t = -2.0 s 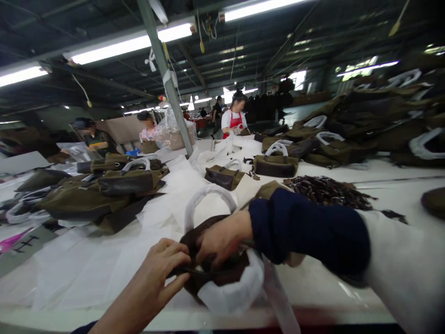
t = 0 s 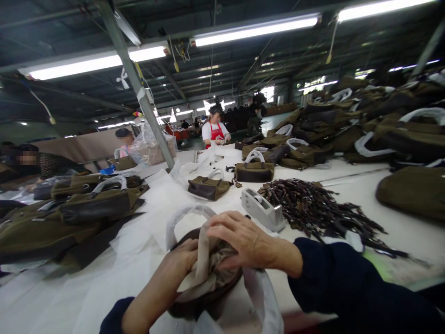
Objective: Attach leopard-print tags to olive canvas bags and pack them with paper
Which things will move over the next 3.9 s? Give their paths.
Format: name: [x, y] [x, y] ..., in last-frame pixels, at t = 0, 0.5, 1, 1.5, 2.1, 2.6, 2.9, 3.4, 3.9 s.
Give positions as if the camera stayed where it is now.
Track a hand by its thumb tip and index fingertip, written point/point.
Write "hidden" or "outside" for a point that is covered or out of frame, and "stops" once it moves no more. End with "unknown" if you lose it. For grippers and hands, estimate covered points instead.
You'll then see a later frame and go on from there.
olive canvas bag with white-wrapped handles: [207, 283] [209, 278] [216, 272] [219, 265] [216, 267] [222, 270] [225, 264] [233, 265] [235, 264]
crumpled beige stuffing paper: [212, 263] [225, 247] [218, 256] [216, 265] [219, 247] [222, 248] hidden hidden hidden
right hand: [218, 269]/[212, 241] [231, 219]/[229, 210] [239, 230]/[246, 246] [240, 234]/[240, 237] [236, 237]/[239, 240] [232, 234]/[230, 235] [252, 211]/[260, 222] [248, 217]/[254, 229] [248, 220]/[256, 233]

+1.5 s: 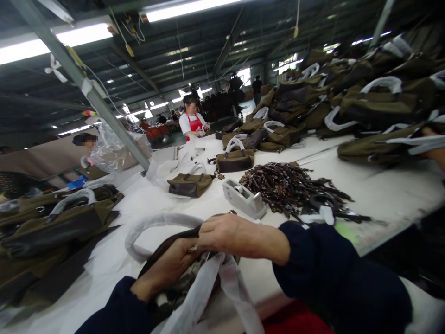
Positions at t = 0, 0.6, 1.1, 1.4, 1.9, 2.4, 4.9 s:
olive canvas bag with white-wrapped handles: [191, 276] [191, 277] [195, 281] [200, 272] [207, 272] [209, 271] [189, 267]
crumpled beige stuffing paper: [189, 276] [192, 255] [195, 256] hidden hidden hidden hidden
left hand: [204, 247]/[208, 257] [187, 270]/[194, 277] [185, 269]/[193, 270] unknown
right hand: [212, 237]/[213, 240] [212, 238]/[216, 241] [203, 240]/[204, 239] [226, 208]/[236, 217] [222, 215]/[229, 227] [223, 218]/[231, 230] [227, 209]/[237, 215]

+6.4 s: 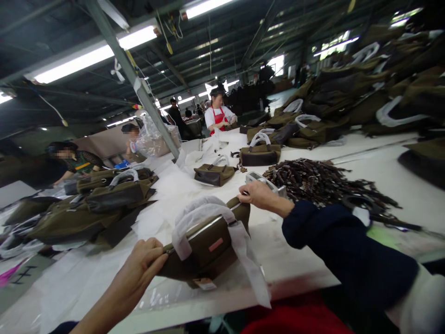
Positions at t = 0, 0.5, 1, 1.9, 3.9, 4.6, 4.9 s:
olive canvas bag with white-wrapped handles: [207, 246] [203, 245] [202, 247] [199, 248] [229, 234] [231, 232] [225, 240]
left hand: [171, 254]/[163, 272] [164, 249]/[159, 268] [171, 241]/[169, 254] [167, 243]/[164, 263] [205, 235]/[199, 229] [201, 201]/[203, 203] [208, 210]/[207, 208]
right hand: [239, 196]/[246, 200] [237, 197]/[243, 201] [230, 200]/[236, 202] [227, 199]/[233, 201] [229, 206]/[223, 206] [219, 194]/[221, 186] [229, 187]/[228, 176]

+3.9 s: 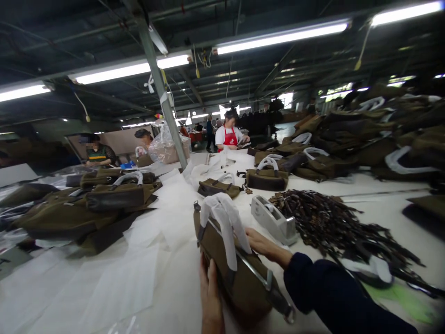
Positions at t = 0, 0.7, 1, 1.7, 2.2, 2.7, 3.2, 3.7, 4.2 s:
olive canvas bag with white-wrapped handles: [233, 264] [243, 266] [237, 275] [256, 270] [255, 271] [254, 274] [262, 275] [265, 277] [263, 284]
left hand: [207, 261]/[200, 251] [213, 223]/[215, 225] [221, 235]/[219, 232] [225, 259]/[232, 260] [231, 221]/[233, 215] [234, 227]/[228, 234] [245, 220]/[242, 209] [248, 212]/[252, 216] [248, 240]/[248, 241]
right hand: [238, 232]/[230, 230] [234, 218]/[236, 209] [245, 213]/[245, 200] [272, 217]/[286, 228] [261, 210]/[253, 212] [264, 218]/[270, 217] [269, 212]/[262, 203] [258, 221]/[258, 219] [260, 229]/[264, 221]

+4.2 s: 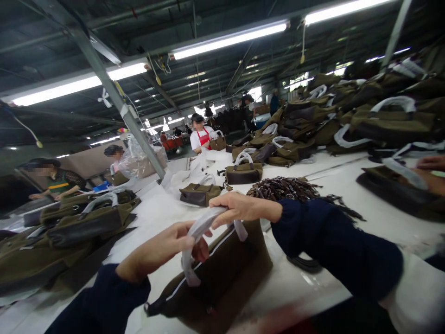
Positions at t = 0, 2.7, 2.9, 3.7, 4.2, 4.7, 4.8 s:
olive canvas bag with white-wrapped handles: [219, 276] hidden hidden [170, 285] [154, 297] [146, 305] [148, 303]
small piece of clear tape: hidden hidden [205, 197] [173, 245] [168, 242] [164, 250] [154, 247]
right hand: [214, 228]/[222, 218] [215, 204]/[216, 205] [214, 205]/[216, 207] [193, 250]/[189, 254] [173, 248]/[186, 257] [175, 248]/[163, 222] [173, 253]/[161, 228]

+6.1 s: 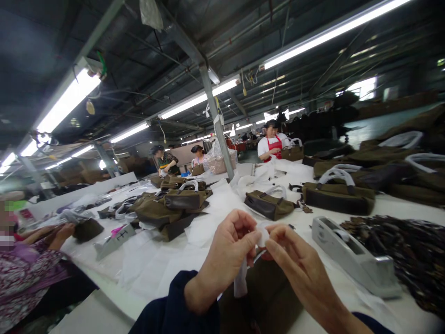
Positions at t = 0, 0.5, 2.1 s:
olive canvas bag with white-wrapped handles: [259, 297] [254, 301] [282, 315]
small piece of clear tape: [262, 236] [253, 234] hidden
left hand: [263, 233]/[254, 229] [249, 223]/[239, 220] [260, 244]/[261, 222]
right hand: [269, 240]/[270, 248] [267, 242]/[272, 251] [269, 250]/[257, 264]

